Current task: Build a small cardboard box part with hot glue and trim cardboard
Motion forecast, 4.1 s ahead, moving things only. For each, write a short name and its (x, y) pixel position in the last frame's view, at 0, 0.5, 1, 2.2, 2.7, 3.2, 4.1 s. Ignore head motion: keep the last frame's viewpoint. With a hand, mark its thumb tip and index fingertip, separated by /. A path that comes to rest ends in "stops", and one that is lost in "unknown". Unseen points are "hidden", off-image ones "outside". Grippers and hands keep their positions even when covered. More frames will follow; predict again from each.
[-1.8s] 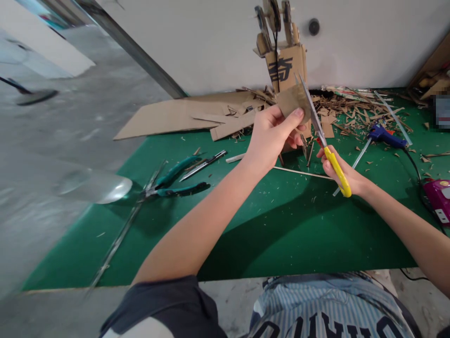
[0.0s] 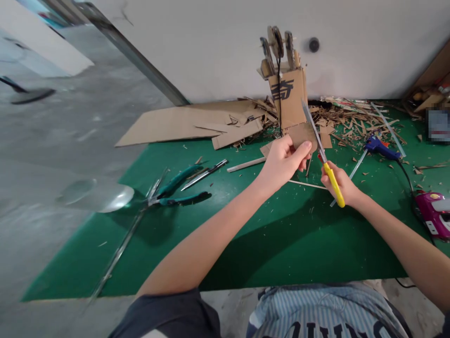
small brown cardboard piece: (302, 137) (295, 126) (294, 125) (303, 124) (298, 121) (308, 132) (304, 119)
left hand: (315, 141)/(307, 152) (310, 131)/(301, 139) (307, 132)/(300, 140) (316, 132)/(309, 141) (312, 129)/(306, 141) (320, 141)/(315, 149) (312, 131)/(303, 146)
right hand: (316, 176)/(324, 177) (320, 180)/(319, 174) (323, 177)/(317, 171) (317, 175)/(321, 174) (310, 174)/(322, 174) (326, 176)/(323, 175) unknown

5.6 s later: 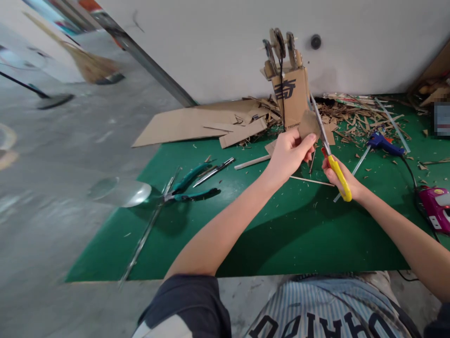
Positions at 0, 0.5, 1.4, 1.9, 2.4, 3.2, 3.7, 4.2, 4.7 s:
small brown cardboard piece: (309, 125) (311, 129) (305, 120) (303, 121) (304, 120) (306, 120) (302, 118) (305, 119) (306, 118)
left hand: (315, 133)/(310, 146) (317, 138)/(313, 150) (314, 129)/(307, 144) (317, 127)/(303, 142) (316, 125)/(301, 141) (317, 127)/(303, 142) (310, 126)/(304, 136) (316, 126)/(307, 139) (317, 125)/(309, 139)
right hand: (319, 172)/(324, 170) (319, 164)/(326, 168) (326, 174)/(319, 170) (326, 178)/(317, 170) (324, 178)/(317, 171) (317, 168)/(328, 175) (316, 170)/(322, 175) (316, 176)/(316, 165) (318, 177)/(315, 163)

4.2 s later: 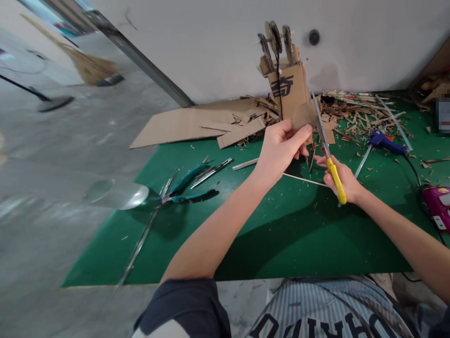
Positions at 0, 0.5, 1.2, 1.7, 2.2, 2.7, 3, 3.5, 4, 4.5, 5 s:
left hand: (316, 123)/(306, 138) (317, 122)/(308, 138) (315, 128)/(308, 141) (306, 120)/(303, 134) (308, 122)/(302, 141) (313, 122)/(303, 142) (310, 120)/(299, 142) (309, 121)/(300, 141) (310, 122)/(303, 142) (305, 121)/(304, 135) (304, 124)/(297, 139)
right hand: (317, 176)/(316, 164) (318, 177)/(315, 162) (315, 170)/(327, 173) (320, 165)/(326, 172) (323, 174)/(316, 164) (320, 173)/(317, 168) (317, 175)/(319, 171) (319, 168)/(325, 173) (317, 169)/(327, 174) (321, 167)/(325, 173) (321, 174)/(317, 164)

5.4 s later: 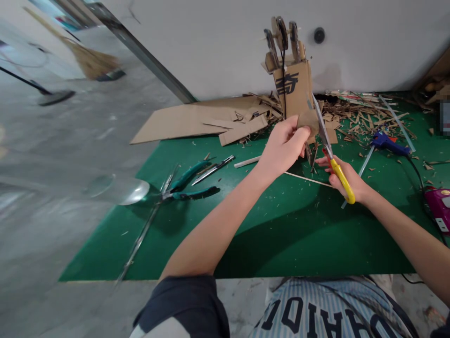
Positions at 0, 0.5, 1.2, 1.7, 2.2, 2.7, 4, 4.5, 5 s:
yellow and red scissors: (330, 155) (330, 155) (332, 157) (342, 147) (334, 154) stops
small brown cardboard piece: (308, 123) (308, 123) (311, 123) (301, 116) (309, 115) (313, 120) stops
left hand: (312, 126)/(303, 140) (309, 129)/(304, 139) (318, 122)/(307, 141) (315, 118)/(309, 127) (309, 113)/(308, 135) (314, 118)/(308, 140) (315, 115)/(312, 141) (320, 119)/(321, 142) (317, 119)/(320, 142)
right hand: (325, 177)/(318, 164) (322, 171)/(325, 171) (319, 170)/(330, 173) (330, 162)/(329, 169) (323, 172)/(322, 165) (322, 173)/(321, 165) (322, 172)/(322, 167) (322, 169)/(329, 171) (322, 167)/(329, 169)

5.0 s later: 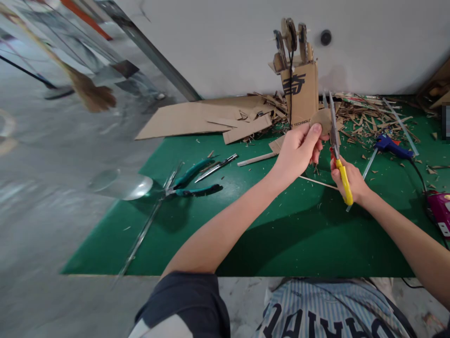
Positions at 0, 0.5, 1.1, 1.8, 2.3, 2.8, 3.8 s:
left hand: (323, 121)/(326, 143) (324, 123)/(322, 144) (322, 121)/(316, 142) (323, 121)/(311, 141) (324, 121)/(311, 143) (322, 125)/(309, 145) (326, 123)/(318, 142)

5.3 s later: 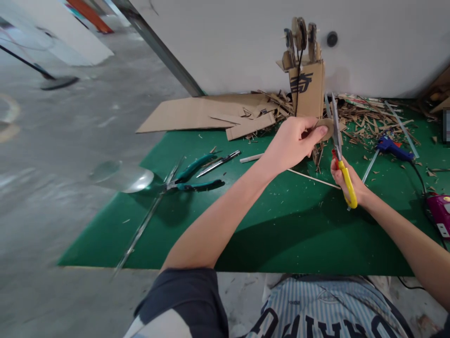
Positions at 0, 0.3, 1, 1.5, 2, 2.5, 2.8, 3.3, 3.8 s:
yellow and red scissors: (339, 157) (339, 157) (340, 157) (339, 159) (339, 161) (352, 150) (361, 141) (364, 141) (365, 146)
small brown cardboard piece: (326, 128) (330, 124) (326, 128) (321, 129) (317, 133) (321, 127) (321, 116) (318, 135) (327, 186)
left hand: (328, 128)/(315, 145) (340, 122)/(321, 145) (327, 130)/(312, 146) (320, 133)/(304, 144) (317, 135)/(298, 146) (323, 132)/(307, 145) (326, 123)/(330, 106) (338, 165)/(316, 119) (330, 198)/(332, 179)

